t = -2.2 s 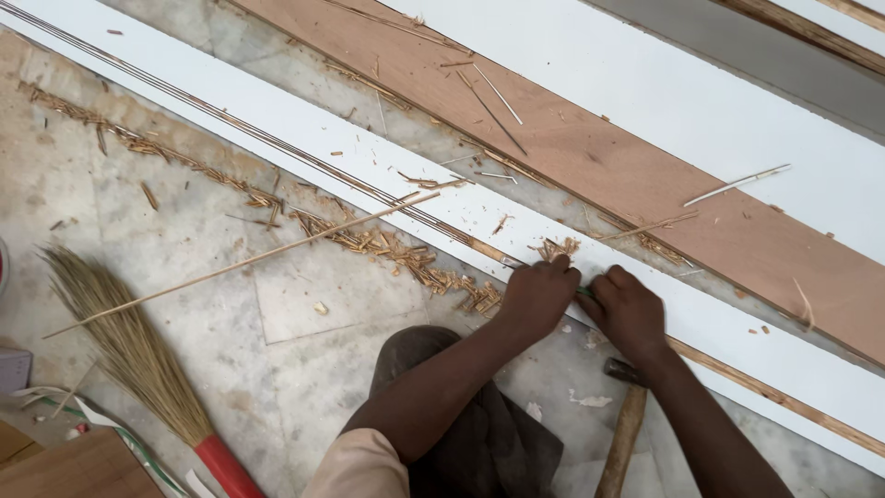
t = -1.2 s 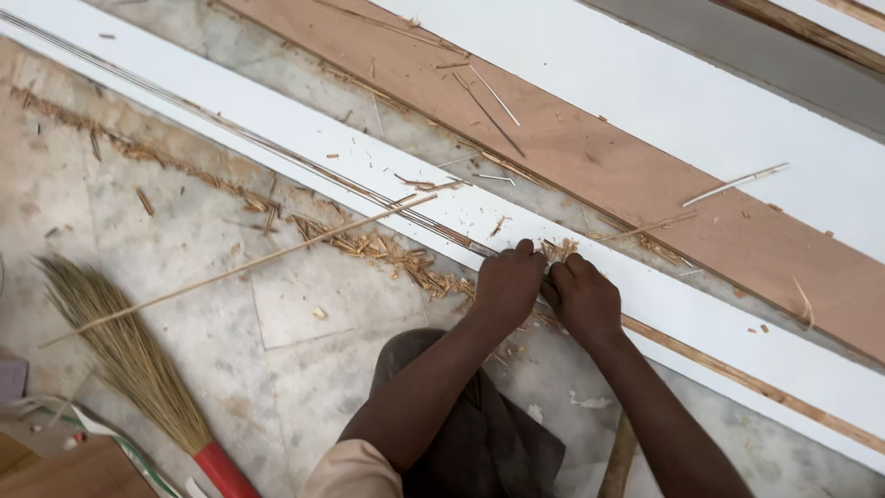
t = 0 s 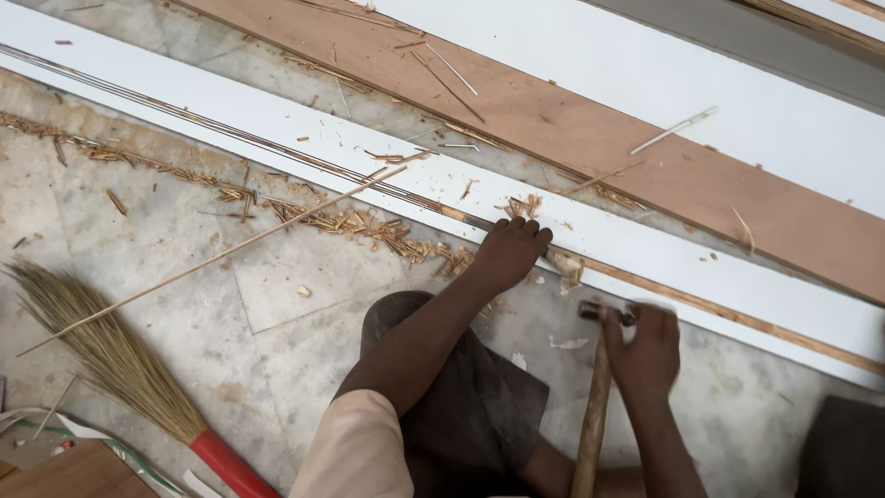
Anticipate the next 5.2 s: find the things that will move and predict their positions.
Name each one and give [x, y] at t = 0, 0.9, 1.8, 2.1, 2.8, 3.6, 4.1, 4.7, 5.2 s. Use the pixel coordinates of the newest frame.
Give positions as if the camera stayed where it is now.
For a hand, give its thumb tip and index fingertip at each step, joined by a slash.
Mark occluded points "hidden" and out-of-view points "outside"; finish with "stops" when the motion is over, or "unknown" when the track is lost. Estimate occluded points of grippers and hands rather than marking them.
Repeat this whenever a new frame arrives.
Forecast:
wooden-handled chisel: [532, 246] [560, 253] [549, 252] [547, 254] [546, 252] [547, 249] [552, 249] [550, 246] [545, 240]
ball-peen hammer with wooden handle: [597, 394] [644, 448] [611, 433] [610, 436] [604, 438] [599, 448] [598, 439] [623, 449] [608, 436]
left hand: [531, 250]/[541, 239] [557, 257]/[571, 246] [554, 255]/[562, 247] [549, 258]/[560, 248] [546, 259]/[557, 249] [548, 255]/[556, 246] [550, 258]/[558, 247] [548, 255]/[559, 245] [546, 253]/[555, 240]
right hand: [602, 318]/[632, 311] [651, 387]/[648, 393] [609, 369]/[609, 369] [606, 360]/[606, 368] [609, 370]/[608, 371] [595, 365]/[595, 371] [609, 368]/[609, 369] [632, 378]/[629, 385] [617, 359]/[615, 368]

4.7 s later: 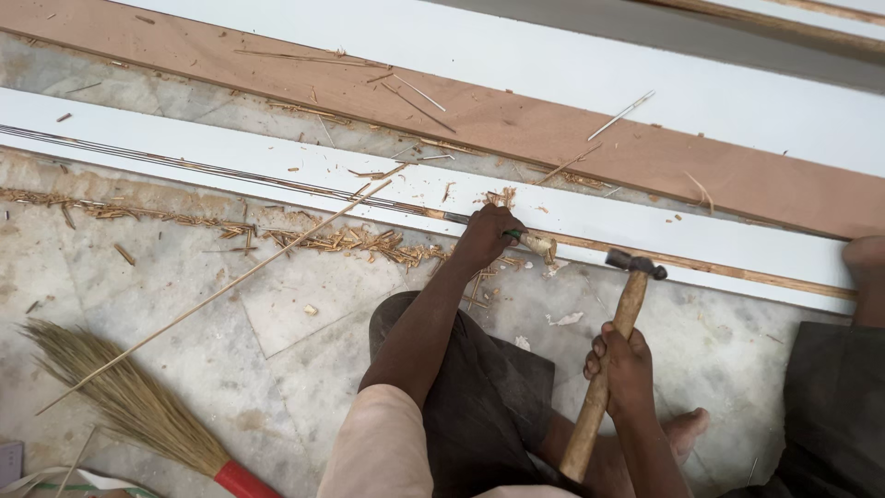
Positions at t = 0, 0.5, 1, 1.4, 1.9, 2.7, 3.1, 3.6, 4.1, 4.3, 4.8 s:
wooden-handled chisel: [514, 234] [509, 229] [514, 237] [445, 206] [474, 213] [586, 231] [645, 311] [484, 300] [488, 292] [508, 292] [471, 263]
ball-peen hammer with wooden handle: [608, 360] [589, 346] [601, 385] [573, 389] [578, 379] [578, 365] [573, 393] [572, 396] [582, 430] [592, 442] [570, 399]
long white plank with a partly chiseled groove: [430, 201] [430, 201] [430, 201] [430, 201] [430, 201] [570, 193] [560, 215] [560, 215] [588, 249] [597, 264] [565, 226]
left hand: [514, 242]/[522, 231] [513, 241]/[518, 228] [521, 243]/[529, 233] [454, 213]/[455, 200] [473, 218]/[473, 204] [591, 222]/[591, 220] [646, 319]/[661, 319] [482, 308]/[499, 299] [497, 289]/[504, 258] [516, 286]/[515, 256] [480, 260]/[474, 227]
right hand: [606, 326]/[605, 334] [590, 311]/[590, 320] [582, 346]/[585, 353] [562, 370]/[569, 368] [567, 359]/[580, 358] [577, 339]/[583, 340] [561, 365]/[575, 363] [553, 398]/[578, 391] [565, 428]/[587, 423] [575, 430]/[592, 436] [554, 393]/[567, 395]

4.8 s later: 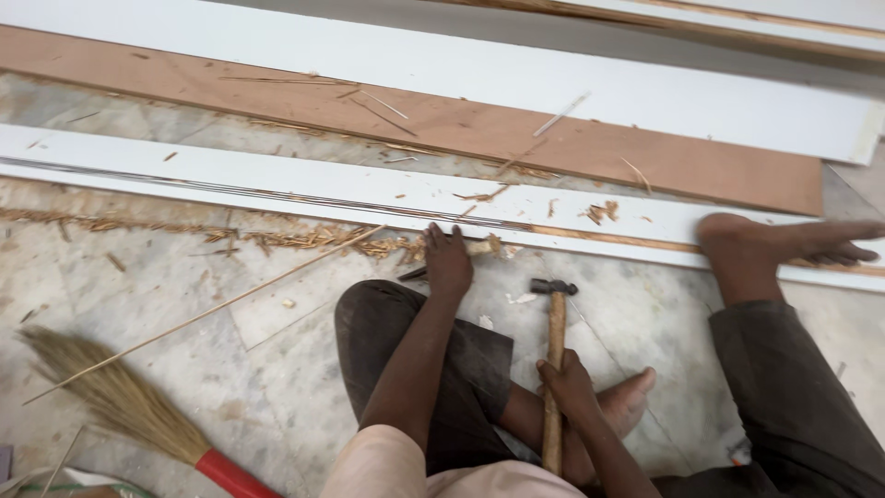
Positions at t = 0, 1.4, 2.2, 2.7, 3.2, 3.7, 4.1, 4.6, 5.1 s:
wooden-handled chisel: [454, 257] [438, 239] [606, 231] [614, 201] [581, 178] [578, 185] [549, 182] [581, 198] [571, 198]
ball-peen hammer with wooden handle: [555, 371] [561, 367] [543, 358] [536, 358] [540, 342] [549, 323] [563, 323] [614, 291] [679, 273]
left hand: [461, 254]/[453, 225] [439, 235]/[427, 216] [624, 245]/[622, 221] [618, 214]/[623, 187] [607, 192]/[592, 173] [591, 200]/[590, 187] [580, 201]/[562, 187] [606, 221]/[592, 210] [587, 217]/[575, 213]
right hand: [539, 360]/[551, 363] [605, 266]/[615, 257] [549, 333]/[555, 323] [538, 327]/[534, 327] [549, 313]/[538, 317] [558, 306]/[554, 306] [581, 299]/[571, 301] [629, 283]/[618, 276] [677, 287]/[672, 286]

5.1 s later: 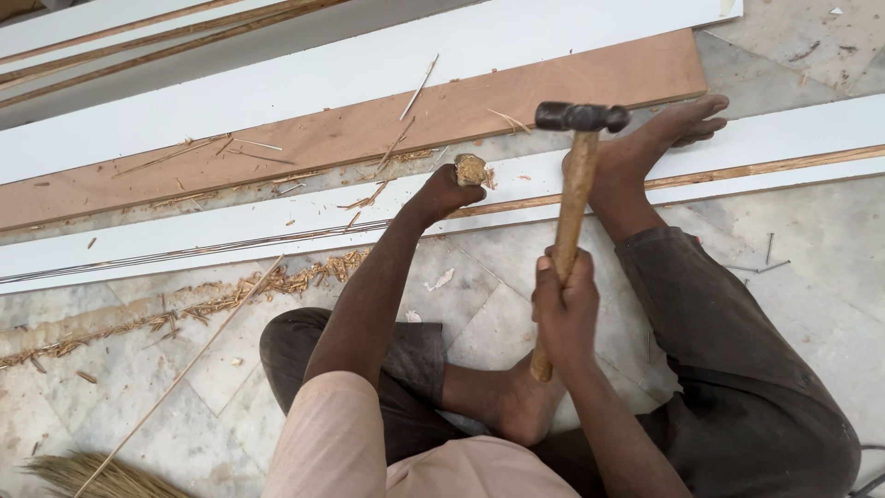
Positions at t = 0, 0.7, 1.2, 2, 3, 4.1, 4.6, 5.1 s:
wooden-handled chisel: [462, 178] [473, 180] [463, 187] [462, 180] [459, 185] [453, 195] [381, 229] [428, 179]
ball-peen hammer with wooden handle: [567, 235] [551, 254] [561, 250] [553, 251] [595, 237] [516, 287] [477, 312] [530, 272]
left hand: [482, 194]/[477, 191] [487, 199]/[478, 193] [477, 207]/[469, 193] [479, 200]/[470, 187] [475, 205]/[463, 190] [466, 211]/[464, 198] [399, 246]/[396, 224] [451, 190]/[443, 178]
right hand: [537, 262]/[541, 259] [539, 267]/[540, 272] [543, 263]/[545, 266] [536, 267]/[535, 266] [556, 265]/[561, 260] [501, 291]/[501, 290] [462, 308]/[465, 312] [509, 269]/[511, 273]

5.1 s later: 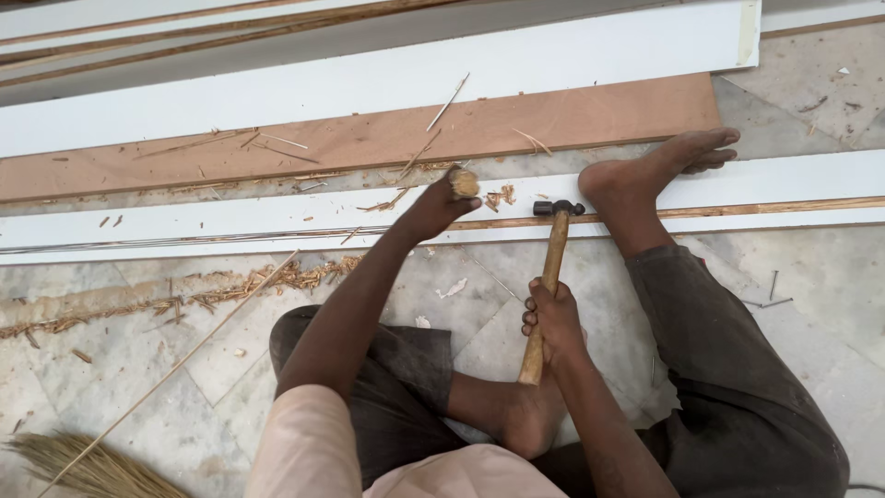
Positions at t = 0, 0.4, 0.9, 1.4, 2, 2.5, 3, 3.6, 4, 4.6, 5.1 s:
wooden-handled chisel: [456, 191] [480, 197] [479, 195] [414, 236] [489, 193] [491, 196] [483, 205] [476, 201] [473, 206] [476, 207] [402, 223]
ball-peen hammer with wooden handle: [548, 288] [558, 264] [546, 266] [536, 274] [609, 267] [563, 284] [545, 292] [631, 266] [533, 293] [635, 260] [578, 272]
left hand: [478, 203]/[470, 191] [503, 208]/[490, 176] [506, 208]/[496, 184] [438, 245]/[422, 219] [512, 206]/[505, 180] [514, 210]/[504, 184] [505, 223]/[503, 196] [494, 219]/[489, 200] [488, 226]/[491, 203] [487, 228]/[490, 204] [419, 231]/[413, 217]
right hand: [530, 283]/[531, 287] [539, 271]/[542, 265] [532, 285]/[536, 284] [523, 290]/[528, 287] [586, 286]/[589, 281] [546, 296]/[552, 294] [528, 299]/[532, 299] [604, 287]/[610, 281] [523, 309]/[526, 306] [593, 296]/[596, 289] [552, 294]/[556, 291]

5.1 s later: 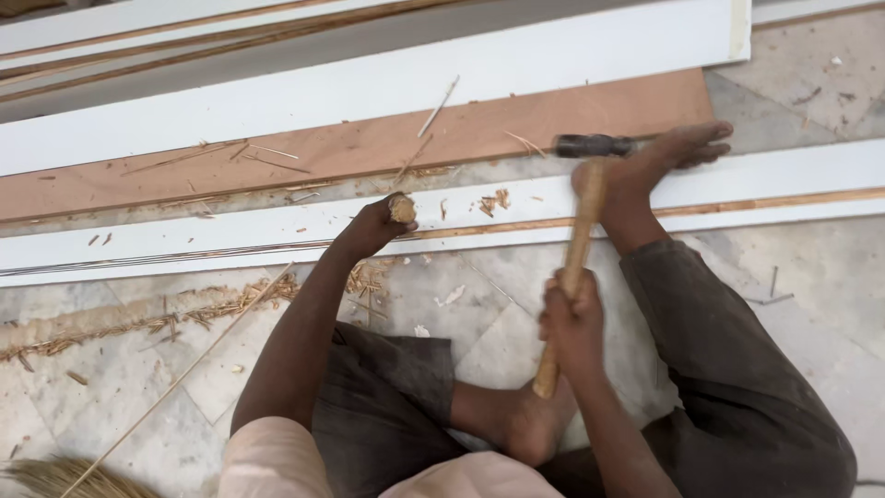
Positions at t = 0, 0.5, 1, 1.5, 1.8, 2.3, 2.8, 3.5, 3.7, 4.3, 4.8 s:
wooden-handled chisel: [394, 216] [468, 194] [477, 198] [466, 197] [461, 198] [458, 196] [454, 204] [445, 204] [442, 204] [328, 161] [469, 176]
ball-peen hammer with wooden handle: [574, 263] [587, 266] [552, 278] [639, 252] [532, 285] [528, 285] [524, 282] [534, 280] [510, 289] [542, 279] [553, 283]
left hand: [412, 224]/[406, 209] [490, 211]/[489, 190] [495, 216]/[496, 190] [481, 216]/[481, 199] [479, 216]/[482, 193] [474, 221]/[473, 199] [469, 225]/[469, 198] [460, 224]/[454, 207] [457, 225]/[454, 207] [340, 145]/[335, 141] [492, 188]/[487, 166]
right hand: [547, 287]/[552, 283] [565, 280]/[569, 276] [530, 299]/[535, 293] [599, 285]/[607, 276] [516, 298]/[518, 295] [513, 303]/[516, 301] [507, 300]/[509, 297] [506, 301]/[508, 297] [498, 306]/[498, 300] [524, 292]/[528, 290] [535, 288]/[539, 288]

